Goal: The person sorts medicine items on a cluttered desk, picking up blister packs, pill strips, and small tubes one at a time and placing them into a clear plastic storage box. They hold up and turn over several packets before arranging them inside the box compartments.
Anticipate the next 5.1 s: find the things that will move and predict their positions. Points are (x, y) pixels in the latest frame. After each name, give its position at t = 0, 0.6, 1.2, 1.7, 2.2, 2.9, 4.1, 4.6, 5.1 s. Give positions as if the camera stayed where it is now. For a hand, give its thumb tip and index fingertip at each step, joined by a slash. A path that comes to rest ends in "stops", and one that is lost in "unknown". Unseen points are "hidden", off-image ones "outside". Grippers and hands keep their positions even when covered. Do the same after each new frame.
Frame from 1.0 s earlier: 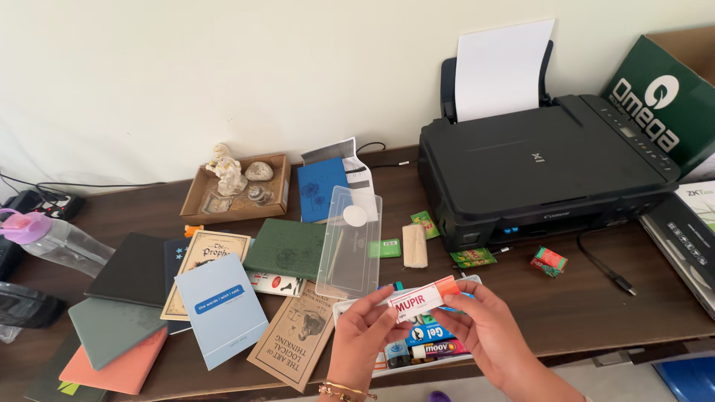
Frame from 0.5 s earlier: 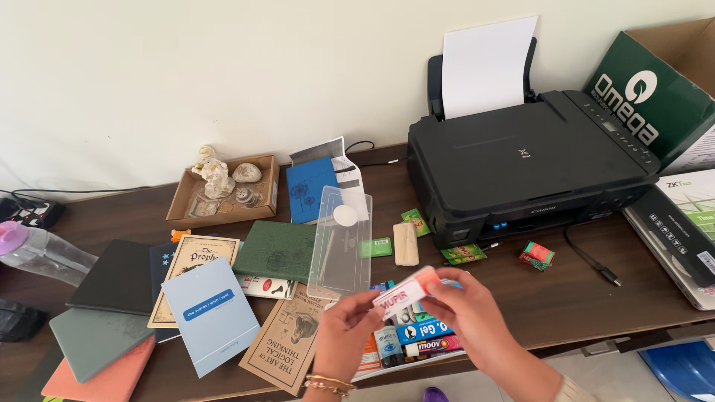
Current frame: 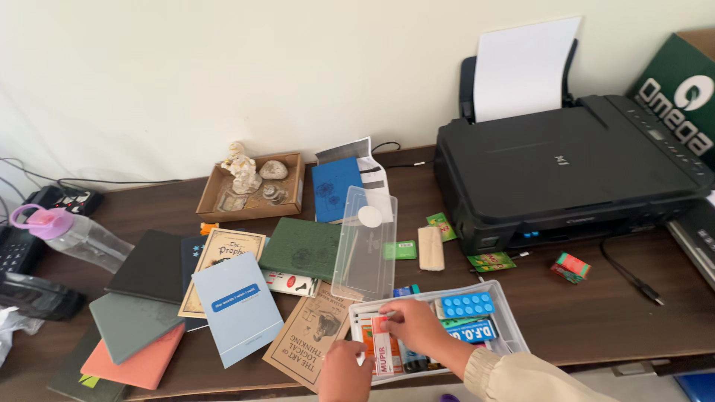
white and orange Mupir ointment box: (382, 345) (375, 350) (374, 328) (372, 314) (395, 315) (391, 316) (382, 317) (386, 318) (367, 310)
left hand: (372, 359)/(364, 346) (366, 361)/(353, 337) (374, 356)/(361, 338) (373, 336)/(366, 308) (396, 327)/(397, 304) (385, 321)/(384, 316) (371, 331)/(371, 328) (404, 321)/(400, 299) (435, 268)/(430, 256)
right hand: (384, 324)/(381, 311) (376, 345)/(375, 324) (373, 340)/(374, 309) (380, 335)/(369, 313) (403, 354)/(419, 312) (394, 358)/(421, 336) (404, 363)/(424, 343) (419, 324)/(430, 315) (446, 271)/(446, 261)

